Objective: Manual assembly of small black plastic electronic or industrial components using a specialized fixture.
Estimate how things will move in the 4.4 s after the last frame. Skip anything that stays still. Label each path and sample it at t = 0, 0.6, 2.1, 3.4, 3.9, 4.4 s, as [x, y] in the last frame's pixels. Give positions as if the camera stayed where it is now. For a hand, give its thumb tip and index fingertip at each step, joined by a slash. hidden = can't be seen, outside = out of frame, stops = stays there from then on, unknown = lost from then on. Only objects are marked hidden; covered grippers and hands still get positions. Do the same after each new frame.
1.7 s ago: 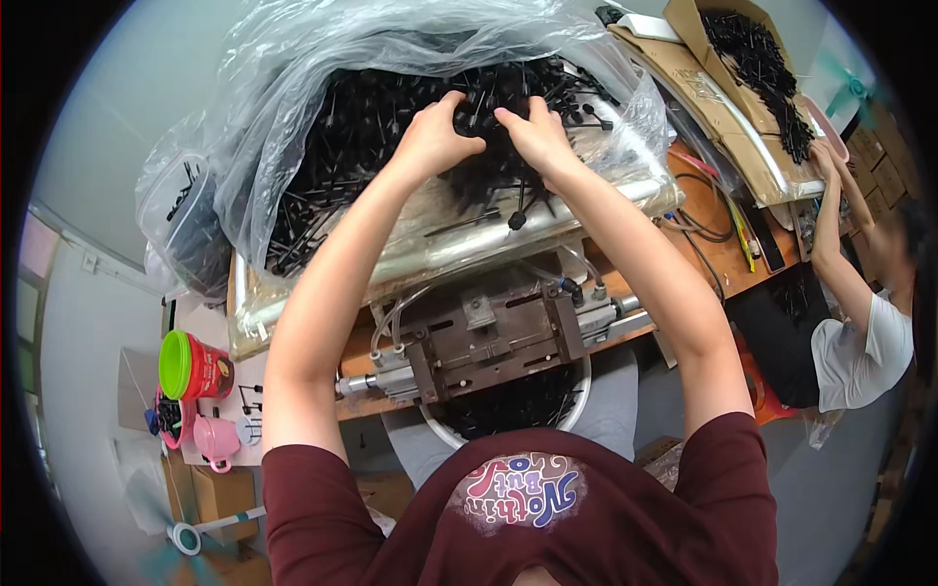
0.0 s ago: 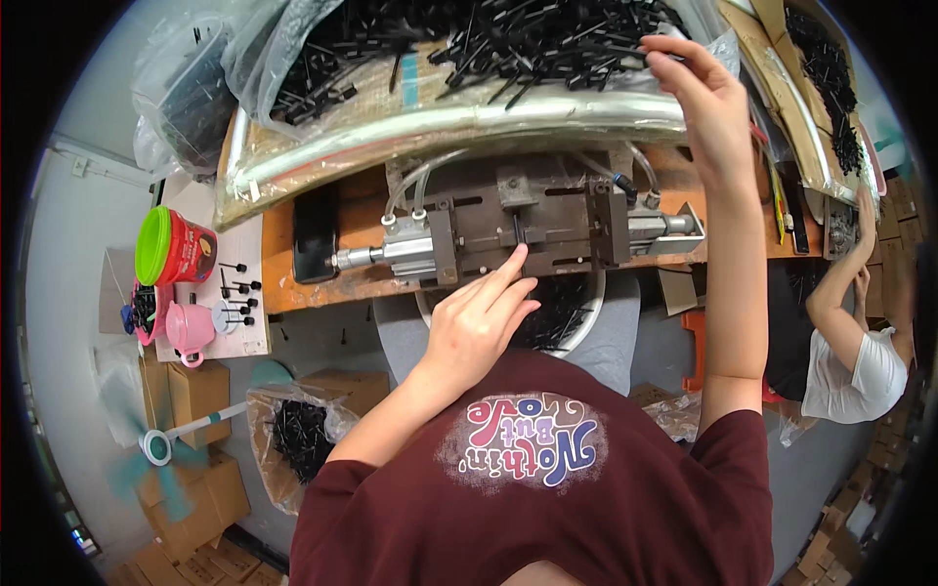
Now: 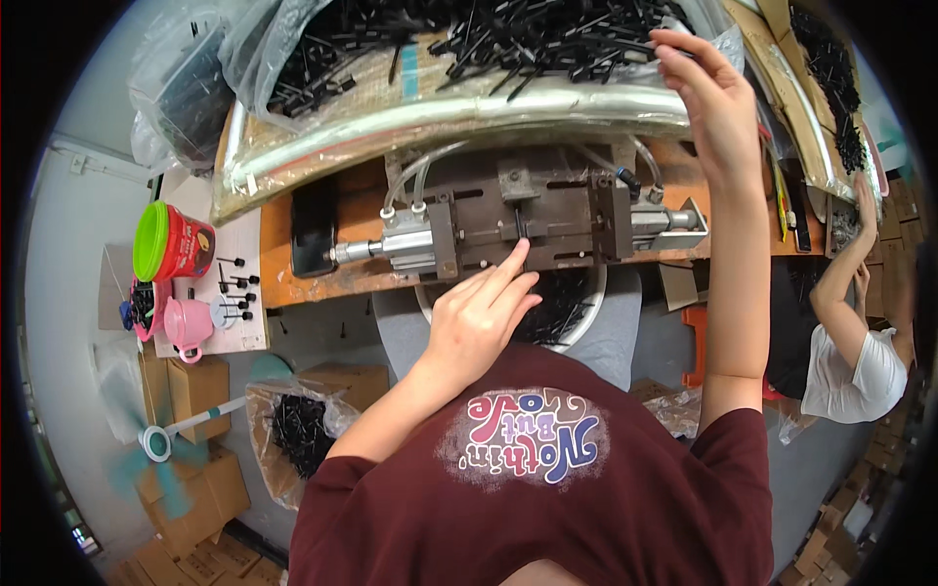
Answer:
small bunch of black plastic stems: [674, 50] [594, 177] hidden hidden hidden hidden
bunch of black plastic stems: hidden hidden hidden [591, 59] [649, 42] [605, 121]
left hand: [530, 302]/[526, 280] [531, 286]/[529, 267] [513, 179]/[514, 155] [526, 293]/[527, 274] [528, 288]/[529, 270] [559, 279]/[556, 224]
right hand: [664, 56]/[654, 41] [648, 169]/[634, 144] [562, 290]/[565, 270] [608, 68]/[596, 46] [623, 15]/[635, 20] [601, 108]/[589, 104]

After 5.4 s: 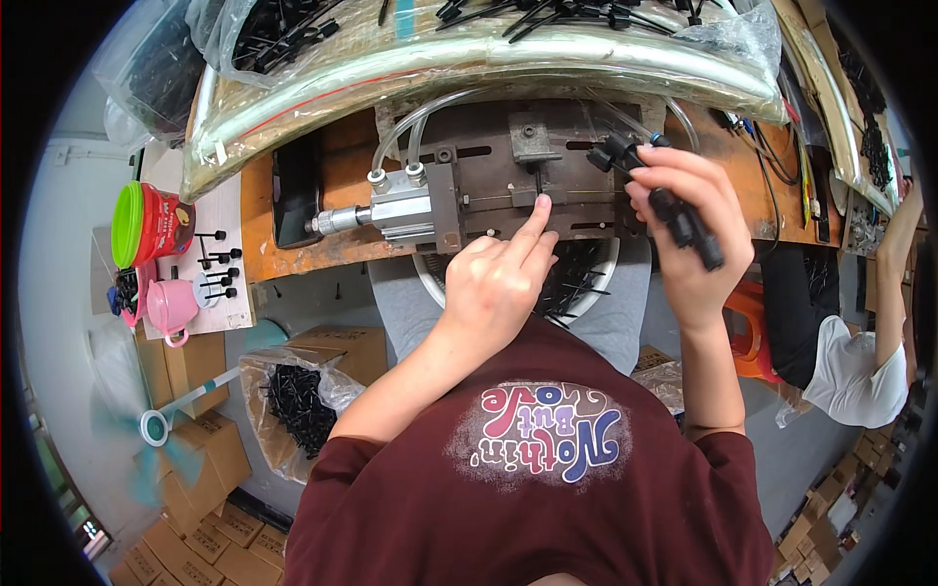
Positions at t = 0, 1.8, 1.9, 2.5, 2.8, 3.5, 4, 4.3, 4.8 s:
bunch of black plastic stems: [657, 198] [660, 217] [669, 215] [660, 194] [657, 214] [668, 213] [682, 229] [633, 236] [675, 221]
black plastic stem: hidden hidden hidden [530, 200] [539, 180] hidden hidden hidden hidden
black plastic stem: hidden hidden hidden hidden hidden [567, 252] [541, 182] [539, 199] hidden
black plastic stem: hidden hidden hidden hidden hidden hidden hidden [608, 269] [543, 224]
left hand: [543, 262]/[546, 237] [569, 270]/[584, 225] [575, 270]/[597, 226] [536, 287]/[540, 263] [536, 263]/[541, 240] [552, 316]/[559, 290] [544, 263]/[545, 236] [580, 295]/[579, 240] [552, 293]/[546, 264]
right hand: [639, 197]/[641, 170] [635, 221]/[622, 205] [629, 225]/[616, 210] [653, 196]/[644, 179] [646, 212]/[646, 199] [662, 209]/[650, 194] [665, 221]/[663, 201] [635, 253]/[624, 202] [660, 202]/[656, 170]

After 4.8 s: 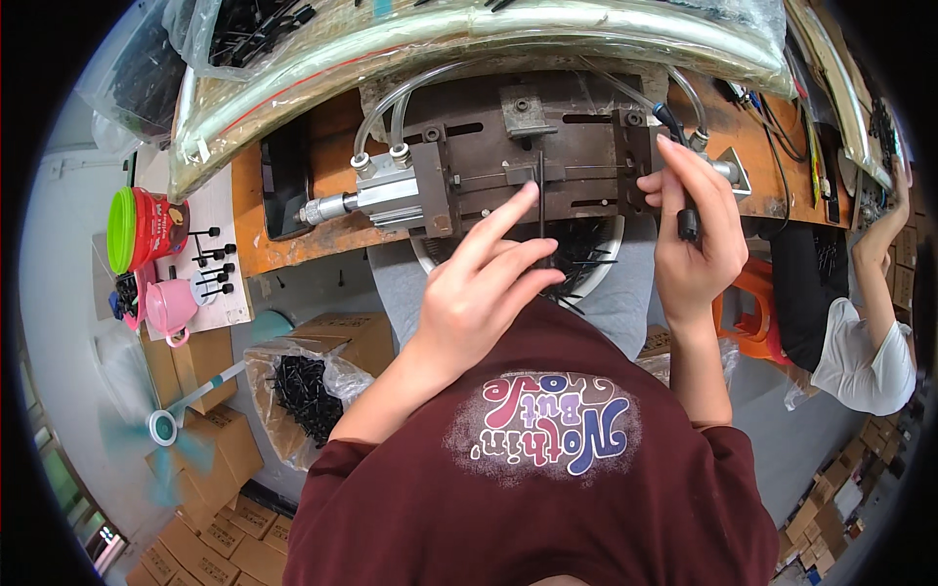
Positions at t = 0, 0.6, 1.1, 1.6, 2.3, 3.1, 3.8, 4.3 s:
bunch of black plastic stems: [683, 198] [655, 180] [682, 174] [677, 208] hidden hidden hidden hidden
black plastic stem: [541, 202] [535, 175] hidden hidden hidden hidden hidden hidden
black plastic stem: hidden hidden hidden hidden [537, 158] [543, 170] [592, 246] [564, 231]
left hand: [553, 276]/[546, 245] [567, 264]/[567, 229] [538, 254]/[537, 238] [537, 243]/[538, 223] outside outside [576, 265]/[584, 237] [537, 278]/[546, 257]
right hand: [666, 177]/[661, 143] [624, 218]/[627, 203] [633, 207]/[658, 147] [638, 230]/[663, 196] [555, 236]/[554, 220] [557, 264]/[557, 243] [563, 310]/[590, 278] [584, 200]/[552, 196]

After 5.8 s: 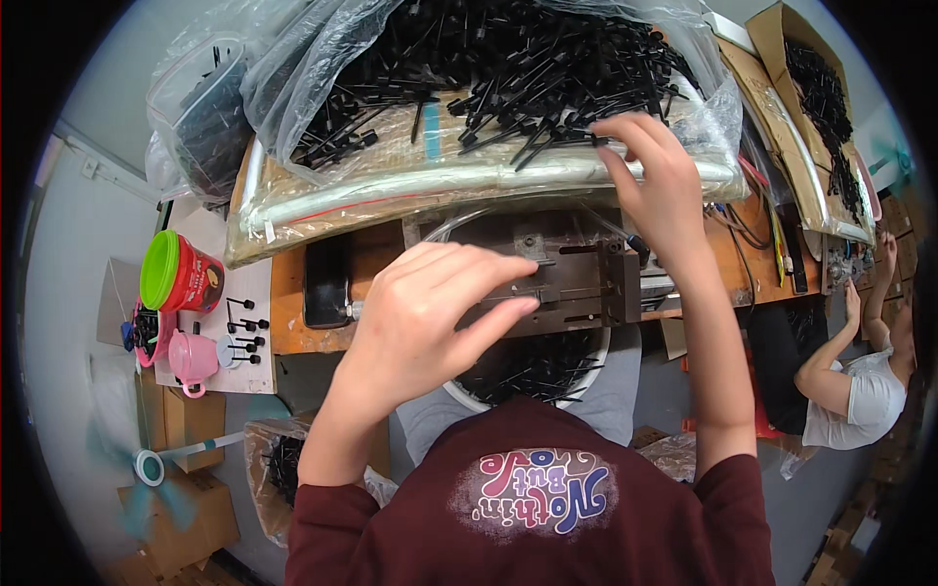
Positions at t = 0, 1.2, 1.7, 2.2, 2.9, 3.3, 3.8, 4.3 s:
black plastic stem: [583, 141] [558, 301] [536, 285] [537, 300] hidden hidden hidden hidden
pair of black plastic stems: hidden [528, 200] [500, 322] [530, 368] [481, 334] [514, 297] [537, 290] [530, 281]
black plastic stem: hidden hidden hidden hidden [536, 280] [537, 305] hidden hidden
bunch of black plastic stems: hidden hidden hidden hidden hidden hidden [604, 113] [583, 132]
left hand: [507, 299]/[518, 264] [473, 190]/[489, 169] [451, 280]/[468, 254] [502, 362]/[519, 330] [519, 382]/[512, 339] [519, 373]/[514, 345] [545, 360]/[542, 343] [539, 350]/[536, 333]
right hand: [613, 150]/[605, 134] [567, 358]/[567, 338] [551, 353]/[547, 337] [553, 403]/[545, 362] [546, 349]/[542, 334] [590, 263]/[596, 235] [626, 127]/[618, 102] [604, 134]/[596, 120]

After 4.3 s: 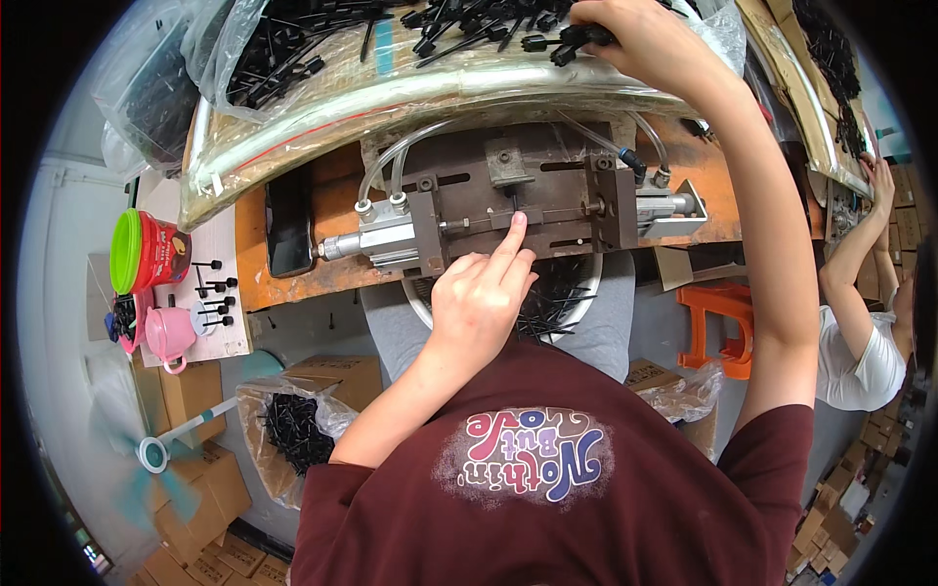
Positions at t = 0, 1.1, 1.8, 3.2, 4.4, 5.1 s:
bunch of black plastic stems: [575, 40] [654, 194] [620, 231] [633, 227] [600, 243] [607, 241]
left hand: [528, 280]/[523, 260] [527, 295]/[527, 271] [556, 294]/[545, 240] [534, 281]/[531, 259] stops
right hand: [599, 42]/[589, 27] [627, 181]/[636, 169] [631, 225]/[618, 215] [645, 229]/[629, 205] [612, 246]/[593, 227] [615, 248]/[600, 228]

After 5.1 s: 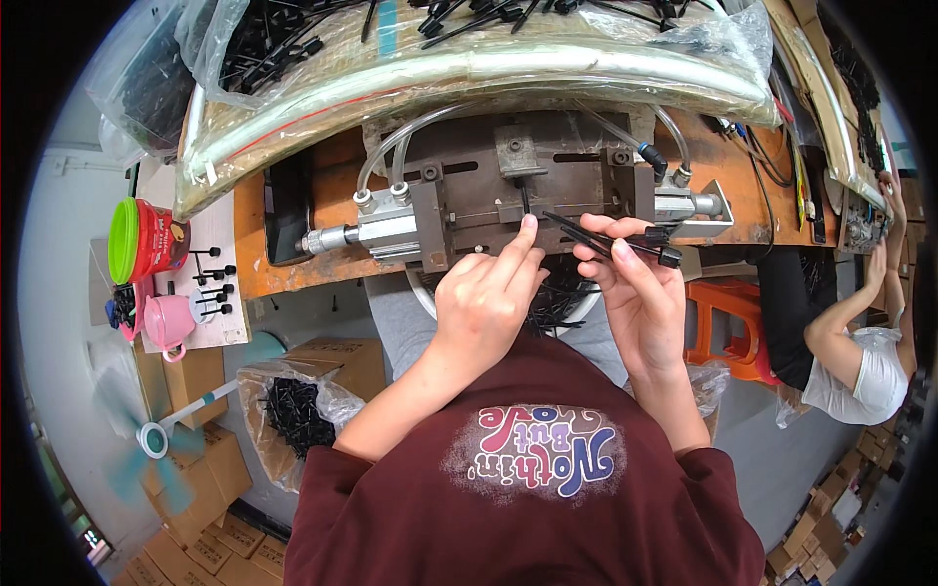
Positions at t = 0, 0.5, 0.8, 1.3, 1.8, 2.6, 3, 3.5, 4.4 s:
bunch of black plastic stems: [616, 240] [596, 252] [595, 251] [591, 259] [588, 264] [623, 244] [616, 236] [581, 237] [650, 236]
left hand: [534, 279]/[531, 252] [534, 277]/[531, 249] [533, 277]/[531, 251] [526, 275]/[529, 252] [531, 274]/[528, 256] [538, 276]/[531, 254] [579, 297]/[570, 268] [577, 288]/[572, 257] [536, 290]/[536, 263]
right hand: [623, 247]/[608, 225] [602, 254]/[587, 235] [603, 255]/[588, 236] [599, 262]/[584, 243] [594, 265]/[579, 248] [628, 250]/[614, 226] [620, 245]/[612, 223] [590, 246]/[573, 223] [649, 245]/[643, 220]

